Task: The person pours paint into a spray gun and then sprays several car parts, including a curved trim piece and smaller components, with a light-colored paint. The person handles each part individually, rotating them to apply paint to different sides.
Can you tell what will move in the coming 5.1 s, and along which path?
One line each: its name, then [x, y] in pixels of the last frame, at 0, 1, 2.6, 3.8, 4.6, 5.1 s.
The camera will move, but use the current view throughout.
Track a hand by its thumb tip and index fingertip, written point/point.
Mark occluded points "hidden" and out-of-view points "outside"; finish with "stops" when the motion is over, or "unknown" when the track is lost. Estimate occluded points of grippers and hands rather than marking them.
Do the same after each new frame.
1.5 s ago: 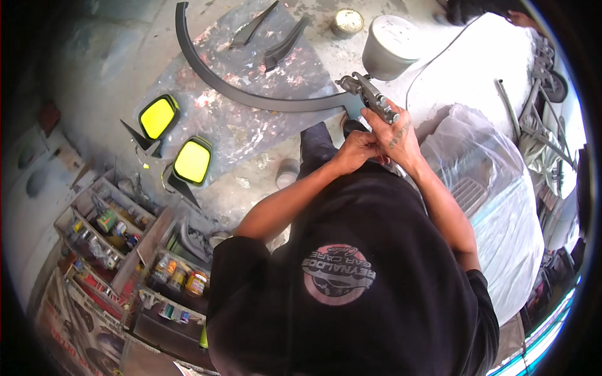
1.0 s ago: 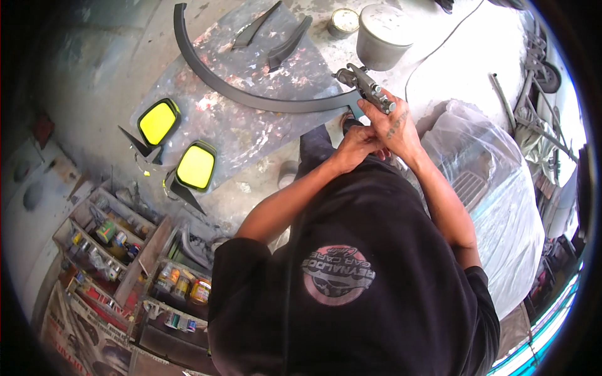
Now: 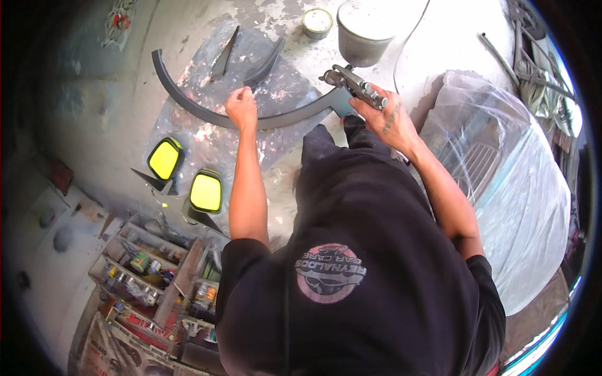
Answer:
metal spray gun with paint cup: [352, 80] [392, 72] [388, 64] [427, 58] [410, 58] [390, 75]
short curved black trim piece: [265, 69] [283, 59] [288, 41] [272, 60] [277, 42] [294, 36]
left hand: [245, 87]/[249, 91] [251, 82]/[252, 84] [261, 78]/[258, 76] [232, 81]/[232, 79] [233, 66]/[232, 65] [255, 64]/[254, 64]
right hand: [355, 107]/[355, 94] [391, 94]/[390, 85] [391, 87]/[387, 81] [428, 85]/[427, 86] [419, 86]/[415, 69] [400, 100]/[397, 86]

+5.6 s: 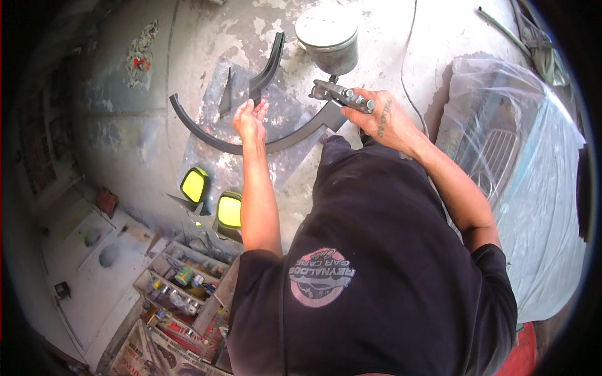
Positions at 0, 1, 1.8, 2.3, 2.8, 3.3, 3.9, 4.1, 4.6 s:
metal spray gun with paint cup: [336, 89] [336, 69] [323, 82] [347, 55] [341, 64] [323, 90] [331, 87] [337, 80] [338, 80]
left hand: [249, 101]/[249, 100] [253, 103]/[252, 102] [255, 105]/[256, 105] [248, 100]/[250, 99] [249, 101]/[248, 100] [248, 101]/[248, 101] [244, 104]/[243, 105] [244, 104]/[242, 104] [237, 108]/[237, 108]
right hand: [349, 110]/[350, 98] [337, 91]/[342, 86] [328, 108]/[335, 92] [345, 80]/[349, 74] [344, 85]/[349, 79] [336, 109]/[340, 105] [340, 109]/[344, 95] [344, 100]/[349, 86] [348, 99]/[350, 90]

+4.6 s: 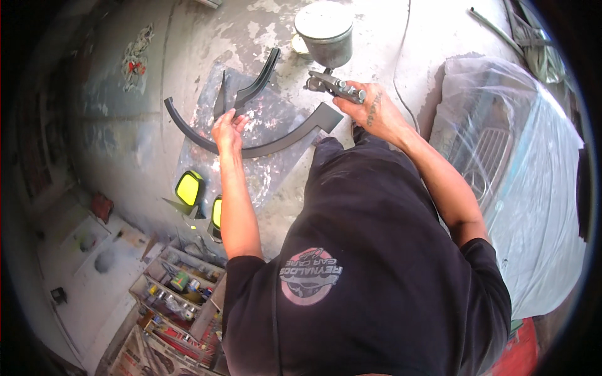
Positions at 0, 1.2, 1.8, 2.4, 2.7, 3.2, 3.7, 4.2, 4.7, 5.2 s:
metal spray gun with paint cup: [331, 82] [342, 66] [324, 74] [324, 70] [317, 70] [305, 85] [319, 87] [339, 68] [316, 93] [311, 99]
short curved black trim piece: [260, 82] [256, 76] [257, 80] [255, 82] [254, 81] [250, 78] [248, 86] [248, 87] [254, 92] [254, 94]
left hand: [232, 111]/[231, 111] [226, 97]/[225, 96] [237, 106]/[236, 105] [235, 110]/[234, 108] [237, 110]/[235, 108] [229, 105]/[230, 104] [225, 112]/[227, 112] [221, 117]/[223, 116] [228, 115]/[228, 114] [230, 118]/[230, 117]
right hand: [341, 100]/[343, 91] [354, 93]/[355, 78] [332, 96]/[339, 93] [326, 100]/[330, 81] [321, 95]/[324, 85] [313, 109]/[319, 98] [323, 111]/[329, 99] [334, 93]/[341, 88] [323, 114]/[330, 101] [320, 117]/[327, 110]

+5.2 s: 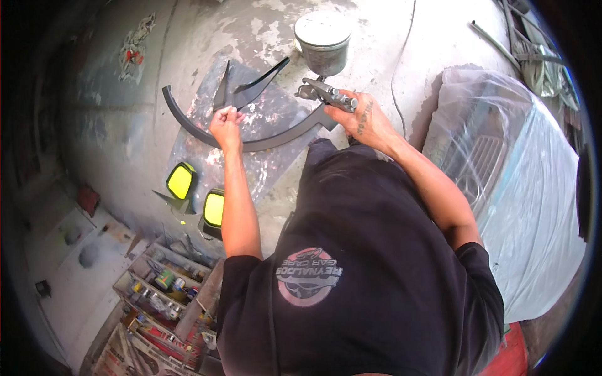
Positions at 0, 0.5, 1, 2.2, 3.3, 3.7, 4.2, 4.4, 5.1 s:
metal spray gun with paint cup: [324, 91] [363, 66] [369, 71] [331, 105] [397, 65] [419, 44] [438, 33] stops
short curved black trim piece: [259, 86] [255, 89] [255, 91] [258, 99] stops
short curved black trim piece: [221, 89] [221, 89] [221, 89] [221, 89] [213, 95] [311, 53] [339, 17] stops
left hand: [232, 108]/[232, 107] [226, 114]/[223, 112] [231, 114]/[229, 112] [246, 114]/[251, 120] [224, 122]/[220, 125] [308, 88]/[303, 86] [338, 48]/[332, 46] [339, 48]/[334, 46] [330, 44]/[325, 41]
right hand: [332, 109]/[337, 104] [361, 88]/[366, 90] [369, 91]/[375, 97] [333, 128]/[341, 127] [396, 84]/[397, 90] [424, 60]/[422, 61] [447, 51]/[441, 50] [449, 50]/[440, 47] [448, 46]/[442, 46]

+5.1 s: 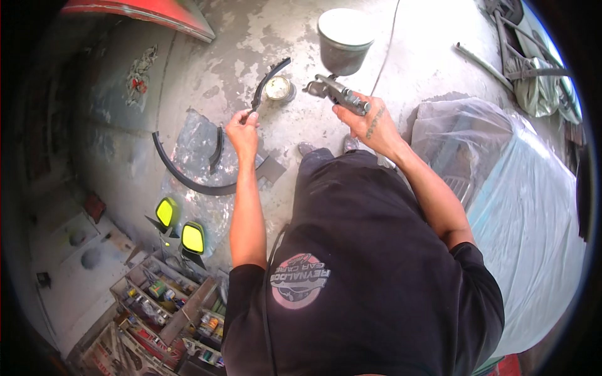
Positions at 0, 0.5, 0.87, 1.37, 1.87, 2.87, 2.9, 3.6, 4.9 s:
metal spray gun with paint cup: [337, 89] [337, 94] [356, 83] [362, 77] [362, 78] [328, 97] [326, 97] [338, 93] [350, 91]
left hand: [255, 113]/[252, 110] [254, 117]/[252, 112] [248, 117]/[246, 111] [237, 117]/[238, 110] [234, 115]/[236, 108] [244, 109]/[244, 105] [244, 108]/[245, 105] [247, 110]/[247, 107] [234, 109]/[241, 106]
right hand: [338, 109]/[342, 106] [340, 112]/[344, 111] [352, 103]/[358, 111] [355, 96]/[360, 100] [358, 97]/[363, 101] [338, 113]/[340, 108] [335, 114]/[338, 108] [339, 109]/[342, 106] [351, 110]/[353, 111]

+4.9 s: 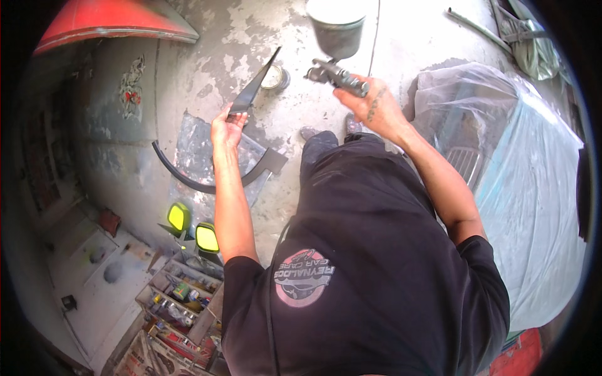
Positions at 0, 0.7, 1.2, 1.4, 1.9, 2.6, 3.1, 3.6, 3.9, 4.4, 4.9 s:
metal spray gun with paint cup: [336, 73] [345, 56] [337, 82] [339, 69] [330, 64] [335, 67] [325, 80] [320, 96] [331, 73] [311, 111] [327, 75]
short curved black trim piece: [254, 86] [233, 82] [238, 75] [241, 72] [247, 68] [250, 72] [250, 74] [251, 78] [251, 76] [248, 81] [254, 74]
left hand: [225, 108]/[231, 104] [203, 98]/[207, 95] [205, 91]/[209, 87] [209, 91]/[212, 86] [226, 95]/[225, 89] [234, 103]/[231, 97] [233, 105]/[231, 100] [228, 104]/[228, 101] [229, 103]/[228, 100] [235, 99]/[233, 94] [233, 101]/[233, 97]
right hand: [340, 93]/[343, 93] [356, 82]/[359, 73] [351, 100]/[350, 87] [346, 94]/[350, 82] [334, 86]/[338, 76] [335, 90]/[338, 85] [330, 101]/[335, 93] [329, 115]/[334, 111] [333, 95]/[337, 85] [327, 129]/[324, 111] [332, 99]/[335, 88]

